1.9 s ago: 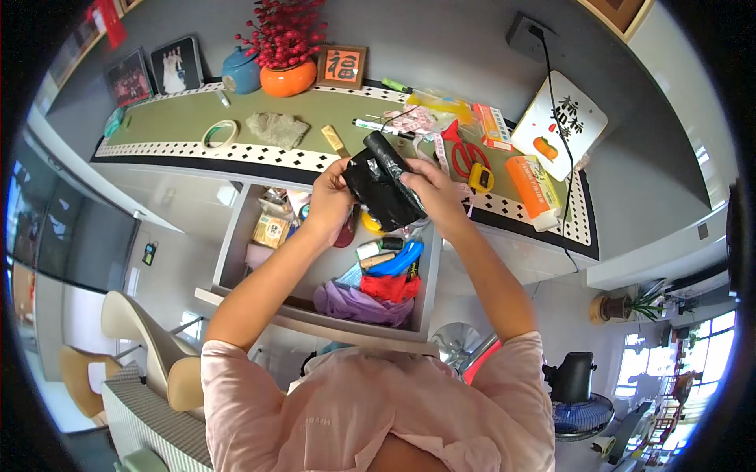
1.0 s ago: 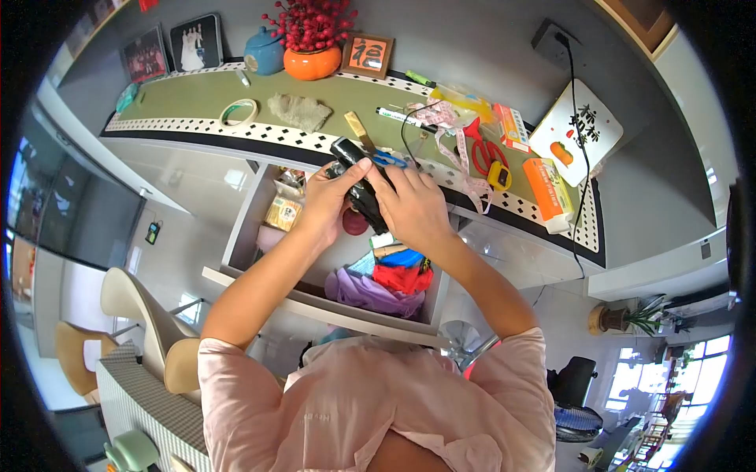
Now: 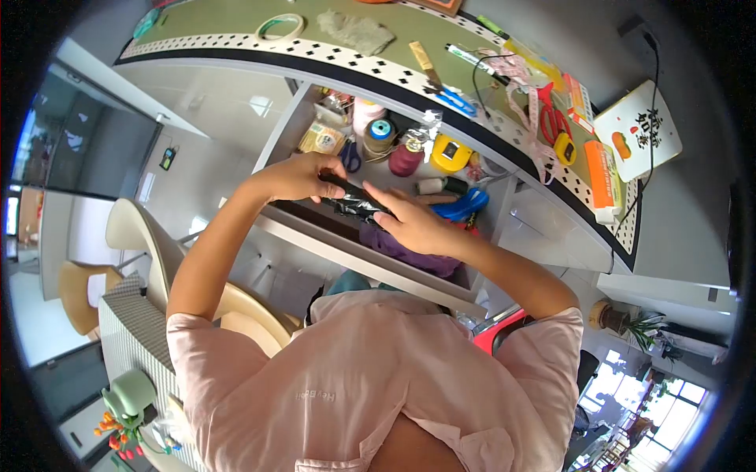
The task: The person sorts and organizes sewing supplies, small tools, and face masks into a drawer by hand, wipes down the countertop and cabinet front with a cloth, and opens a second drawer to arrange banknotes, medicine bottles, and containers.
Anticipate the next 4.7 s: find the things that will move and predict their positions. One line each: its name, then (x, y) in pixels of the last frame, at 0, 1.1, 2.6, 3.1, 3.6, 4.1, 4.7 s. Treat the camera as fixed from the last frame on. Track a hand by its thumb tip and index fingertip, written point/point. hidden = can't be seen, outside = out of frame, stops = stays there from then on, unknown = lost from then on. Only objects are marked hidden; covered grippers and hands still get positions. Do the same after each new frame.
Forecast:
black garbage bag roll: (354, 198) (337, 219) stops
small yellow tape measure: (565, 150) (565, 150) (399, 194) (409, 197) (446, 151) (462, 154) hidden
red-handled scissors: (552, 119) (552, 119) (552, 119) (552, 119) (552, 119) (552, 119) (566, 126)
left hand: (343, 198)/(342, 188) (456, 132)/(453, 126) (404, 190)/(395, 185) (374, 206)/(379, 193) (438, 196)/(442, 162) (448, 191)/(449, 156) (493, 141)/(512, 123)
right hand: (376, 217)/(367, 184) (500, 145)/(500, 137) (405, 217)/(415, 181) (410, 214)/(420, 183) (456, 178)/(465, 158) (463, 198)/(469, 171) (544, 122)/(546, 112)

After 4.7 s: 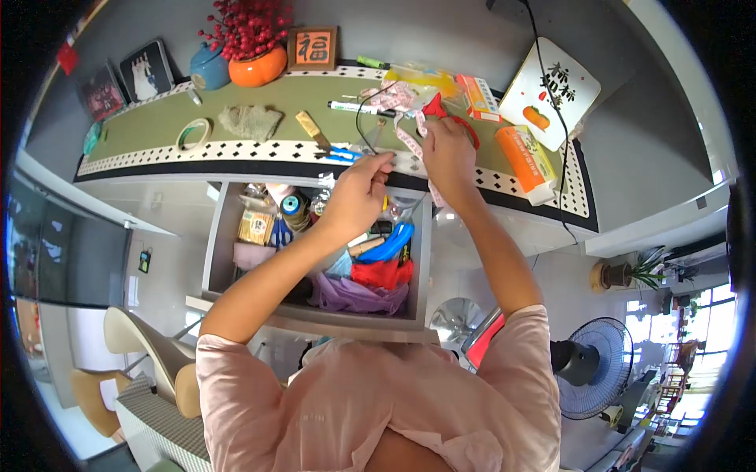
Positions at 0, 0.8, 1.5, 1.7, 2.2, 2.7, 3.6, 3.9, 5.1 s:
red-handled scissors: (464, 129) (468, 142) (314, 270) (314, 270) (325, 271) stops
white marker with black cap: (360, 109) (360, 109) (360, 109) (360, 109) (360, 109) (370, 110) (287, 242) (288, 254) (305, 249)
left hand: (376, 183)/(389, 158) (398, 153)/(404, 132) (271, 256)/(277, 249) (277, 268)/(284, 259) (301, 233)/(305, 232) (345, 107)/(351, 98) (263, 250)/(264, 236) (252, 256)/(263, 245) (307, 146)/(321, 129)
right hand: (429, 139)/(429, 129) (473, 152)/(482, 136) (321, 277)/(310, 257) (324, 276)/(312, 258) (331, 240)/(326, 230) (392, 116)/(387, 107) (313, 254)/(306, 238) (310, 258)/(307, 250) (349, 158)/(350, 152)

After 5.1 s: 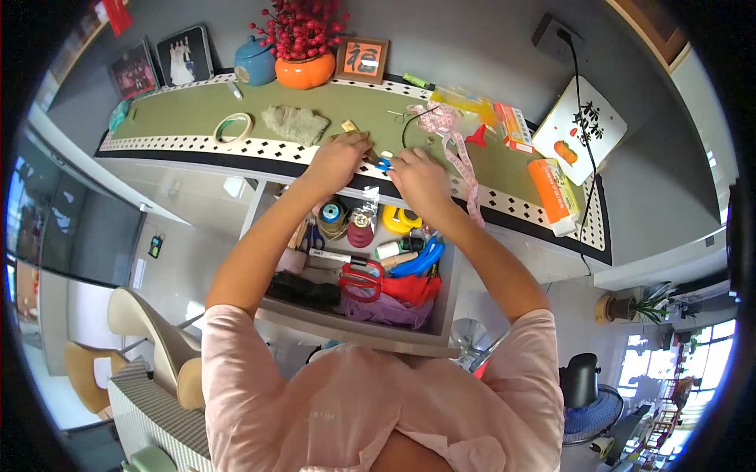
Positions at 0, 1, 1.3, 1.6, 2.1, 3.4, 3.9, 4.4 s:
blue thread snips: (384, 164) (358, 147) (318, 152) (290, 155) (230, 156) (362, 277) (362, 284) (362, 284)
strip of tan tape: (351, 129) (355, 165) (314, 174) (276, 176) (220, 164) (214, 153) stops
left hand: (354, 157)/(369, 142) (343, 139)/(349, 137) (311, 152)/(310, 147) (270, 159)/(271, 156) (211, 156)/(207, 153) (344, 268)/(353, 264) (353, 270)/(361, 265) (414, 163)/(420, 157)
right hand: (395, 174)/(396, 168) (363, 144)/(360, 149) (315, 157)/(319, 158) (288, 156)/(292, 156) (230, 154)/(235, 154) (373, 272)/(370, 271) (373, 259)/(373, 260) (432, 163)/(434, 159)

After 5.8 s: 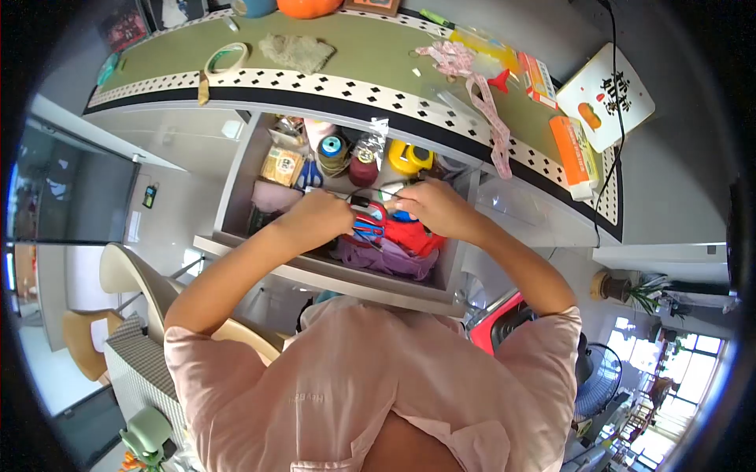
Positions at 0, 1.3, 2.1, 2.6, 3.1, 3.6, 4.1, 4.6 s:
thin black headband: (369, 191) (372, 206) stops
clear plastic spool wrapper: (374, 136) (377, 115) hidden hidden hidden hidden hidden hidden
clear plastic bag: (456, 105) (456, 105) (456, 105) (456, 99) (456, 94) (449, 101) (439, 97) (415, 79)
left hand: (341, 227)/(336, 224) (377, 95)/(378, 99) (211, 152)/(203, 140) (406, 98)/(407, 90) (436, 100)/(445, 86) (448, 106)/(455, 84) (452, 96)/(457, 80) (404, 80)/(419, 83)
right hand: (398, 208)/(402, 206) (408, 117)/(409, 114) (228, 151)/(227, 146) (451, 104)/(449, 96) (470, 101)/(475, 97) (461, 92)/(465, 84) (461, 78)/(453, 67) (448, 92)/(445, 90)

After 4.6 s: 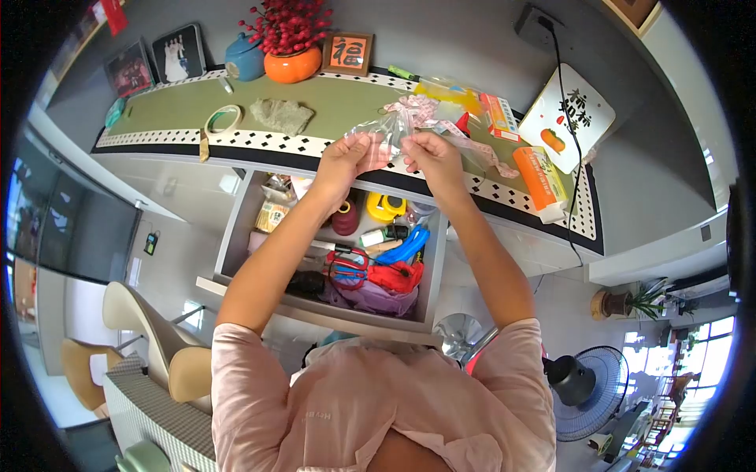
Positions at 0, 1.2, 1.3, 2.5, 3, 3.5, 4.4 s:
clear plastic bag: (383, 135) (295, 235) (285, 226) (294, 219) stops
left hand: (367, 138)/(381, 138) (274, 230)/(269, 231) (266, 220)/(262, 221) (370, 150)/(372, 145) (364, 142)/(366, 137) (256, 184)/(254, 178) (262, 194)/(266, 184)
right hand: (405, 143)/(403, 142) (308, 246)/(312, 254) (299, 237)/(299, 244) (418, 140)/(417, 126) (395, 142)/(395, 134) (301, 172)/(299, 164) (285, 190)/(277, 183)

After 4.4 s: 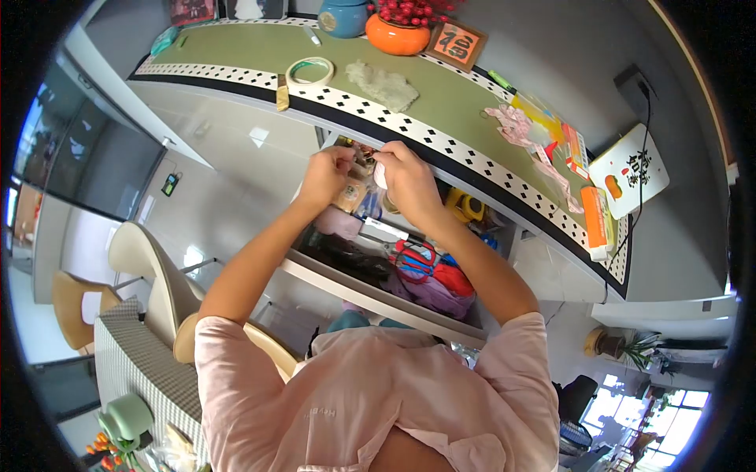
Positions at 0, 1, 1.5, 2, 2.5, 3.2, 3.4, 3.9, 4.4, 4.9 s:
pink soft measuring tape: (522, 133) (489, 145) (465, 154) (423, 252) (429, 250) stops
thin dark thread: hidden (491, 115) (491, 115) (491, 115) (491, 115) (494, 116) (496, 114) (463, 117) (476, 124) (475, 137)
left hand: (344, 164)/(351, 154) (489, 149)/(501, 142) (448, 146)/(452, 141) (406, 261)/(421, 240) (459, 204)/(460, 199) (476, 111)/(474, 110) (479, 112)/(480, 106) (454, 122)/(454, 110) (466, 123)/(463, 131) (372, 82)/(376, 83)
right hand: (387, 170)/(379, 160) (494, 165)/(524, 128) (506, 166)/(495, 147) (451, 257)/(448, 234) (494, 201)/(493, 198) (500, 139)/(501, 127) (506, 136)/(505, 125) (473, 125)/(470, 121) (495, 132)/(492, 127) (558, 171)/(560, 180)

